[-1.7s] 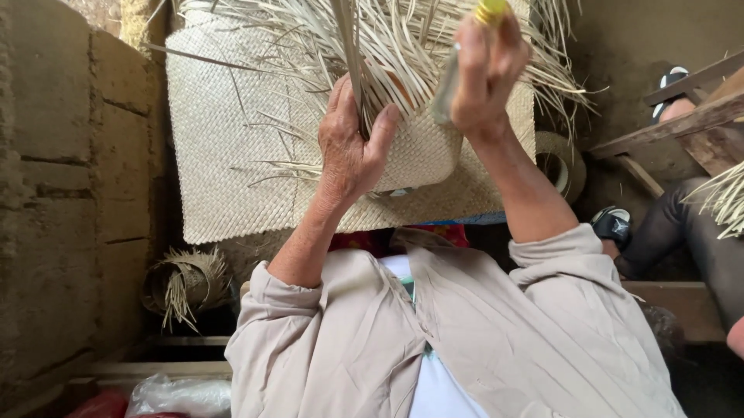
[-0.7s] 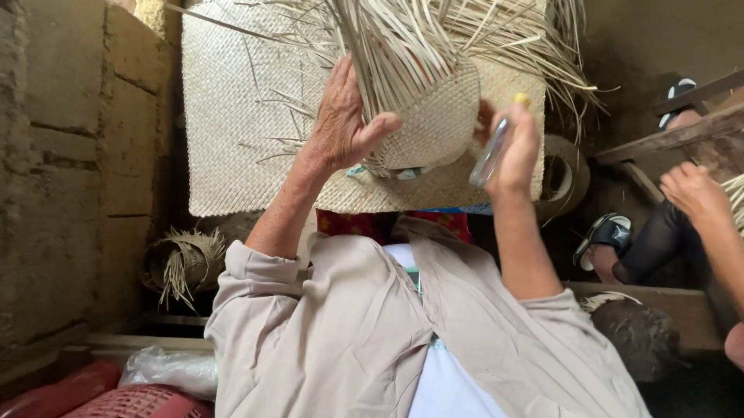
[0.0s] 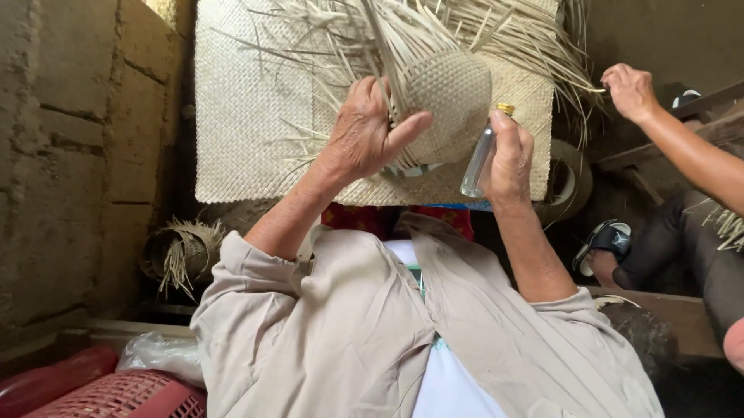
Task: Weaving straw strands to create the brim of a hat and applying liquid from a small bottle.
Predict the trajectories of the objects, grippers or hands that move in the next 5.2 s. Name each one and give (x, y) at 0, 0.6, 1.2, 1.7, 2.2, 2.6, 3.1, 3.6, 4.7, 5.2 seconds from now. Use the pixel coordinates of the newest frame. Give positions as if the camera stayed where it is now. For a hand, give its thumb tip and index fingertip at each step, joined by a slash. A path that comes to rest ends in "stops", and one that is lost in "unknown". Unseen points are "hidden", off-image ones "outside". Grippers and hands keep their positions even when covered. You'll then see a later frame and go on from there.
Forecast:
small clear glass bottle with yellow cap: (485, 152) (473, 111) (434, 110) (440, 91) (436, 111) (436, 118) (534, 90) (541, 101) (509, 120) hidden
partly woven straw hat: (435, 102) (429, 107) (413, 110) (414, 110) (414, 113) (414, 115) (428, 105) (436, 102) stops
left hand: (428, 130)/(390, 104) (378, 103)/(385, 112) (376, 100)/(378, 122) (376, 100)/(377, 123) (377, 98)/(378, 123) (377, 98)/(378, 122) (372, 99)/(381, 107) (403, 49)/(400, 39) (385, 113)/(385, 79) (376, 105)/(383, 119)
right hand: (489, 106)/(479, 126) (441, 101)/(449, 87) (413, 107)/(425, 97) (410, 96)/(424, 91) (413, 105)/(421, 91) (414, 114)/(419, 94) (563, 29)/(537, 44) (586, 60)/(554, 64) (495, 106)/(496, 111) (500, 103)/(497, 86)

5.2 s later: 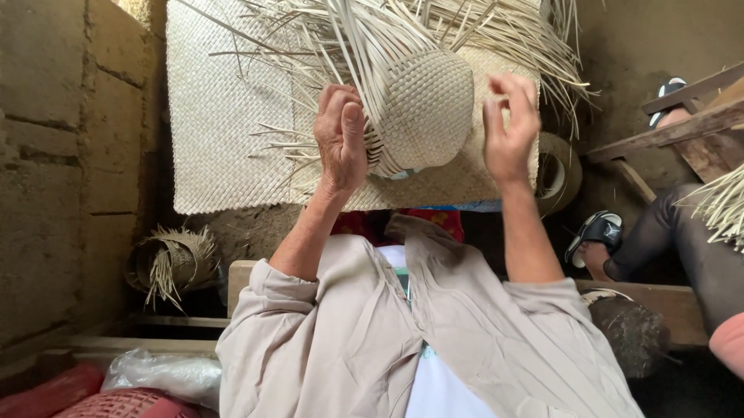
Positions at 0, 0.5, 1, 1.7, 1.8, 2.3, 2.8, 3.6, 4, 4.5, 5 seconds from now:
small clear glass bottle with yellow cap: hidden hidden hidden hidden hidden hidden hidden (485, 95) (542, 104) (477, 131) (435, 58)
left hand: (354, 109)/(363, 122) (358, 100)/(364, 127) (358, 100)/(365, 123) (355, 99)/(365, 120) (355, 99)/(365, 119) (355, 100)/(365, 120) (356, 100)/(367, 119) (361, 106)/(363, 46) (385, 65)/(387, 49) (373, 28)/(371, 30) (381, 33)/(380, 30)
right hand: (486, 101)/(482, 83) (441, 146)/(443, 134) (457, 144)/(466, 128) (443, 155)/(446, 134) (437, 146)/(436, 132) (460, 153)/(456, 147) (444, 164)/(443, 174) (484, 100)/(488, 81) (530, 96)/(556, 63) (472, 122)/(479, 105) (454, 29)/(451, 24)

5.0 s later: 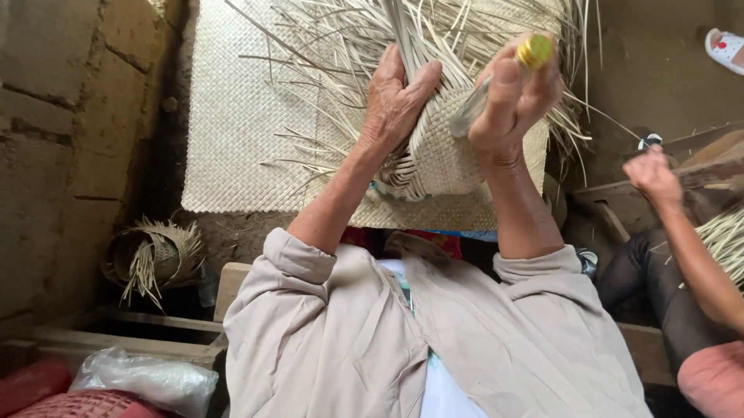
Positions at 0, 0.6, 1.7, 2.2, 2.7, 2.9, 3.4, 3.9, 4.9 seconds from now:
small clear glass bottle with yellow cap: (486, 95) (474, 101) (471, 138) (452, 176) (461, 175) (483, 89) (489, 190) (470, 206) (476, 189)
right hand: (510, 73)/(505, 67) (500, 91)/(491, 80) (481, 132)/(470, 122) (457, 182)/(456, 159) (475, 172)/(465, 151) (529, 62)/(490, 82) (513, 156)/(501, 179) (491, 176)/(481, 200) (485, 191)/(477, 170)

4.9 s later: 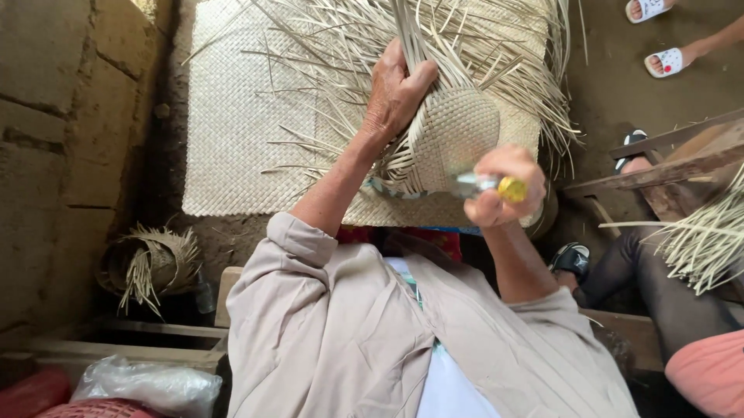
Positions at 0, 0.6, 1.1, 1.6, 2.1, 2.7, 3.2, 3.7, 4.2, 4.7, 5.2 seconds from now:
small clear glass bottle with yellow cap: (482, 185) (474, 177) (484, 186) (486, 187) (496, 142) (500, 152) (486, 114) (475, 72) (469, 80) (478, 114) (504, 141)
right hand: (492, 186)/(482, 166) (483, 168)/(476, 159) (487, 190)/(482, 170) (495, 183)/(488, 166) (510, 131)/(510, 112) (512, 139)/(499, 133) (509, 108)/(493, 101) (503, 43)/(487, 45) (493, 52)/(477, 60) (502, 92)/(481, 95) (524, 129)/(507, 124)

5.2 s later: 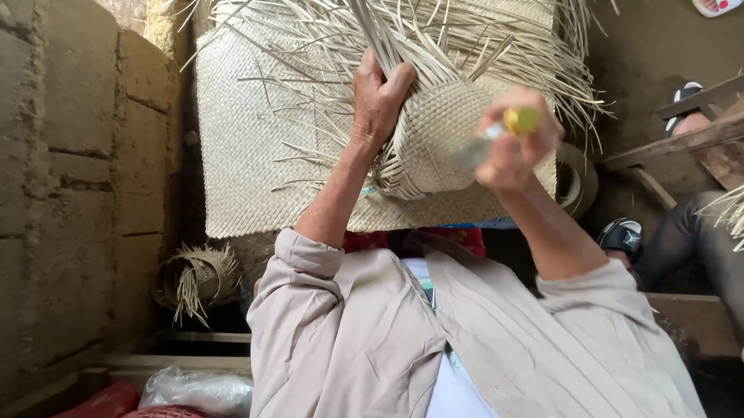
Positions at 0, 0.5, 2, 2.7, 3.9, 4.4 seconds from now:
small clear glass bottle with yellow cap: (488, 139) (506, 151) (469, 69) (511, 112) (524, 115) (514, 80)
right hand: (506, 125)/(490, 119) (524, 140)/(505, 133) (498, 38)/(474, 43) (535, 89)/(508, 90) (551, 86)/(521, 90) (544, 45)/(517, 55)

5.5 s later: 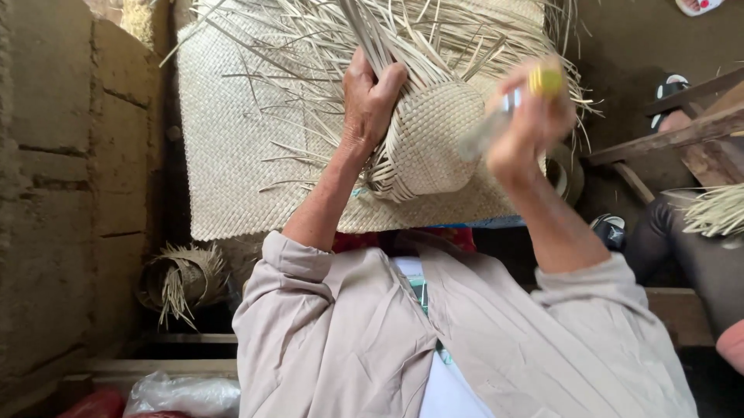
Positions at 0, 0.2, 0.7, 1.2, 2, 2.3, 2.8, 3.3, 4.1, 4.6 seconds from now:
small clear glass bottle with yellow cap: (502, 114) (481, 108) (502, 120) (495, 158) (436, 77) (477, 171) (461, 163) (442, 135) (440, 209) (462, 206)
right hand: (525, 86)/(502, 90) (495, 83)/(479, 72) (524, 99)/(502, 95) (514, 139)/(495, 127) (445, 47)/(441, 21) (493, 165)/(478, 141) (475, 158)/(460, 139) (463, 136)/(445, 117) (447, 224)/(442, 183) (469, 223)/(461, 178)

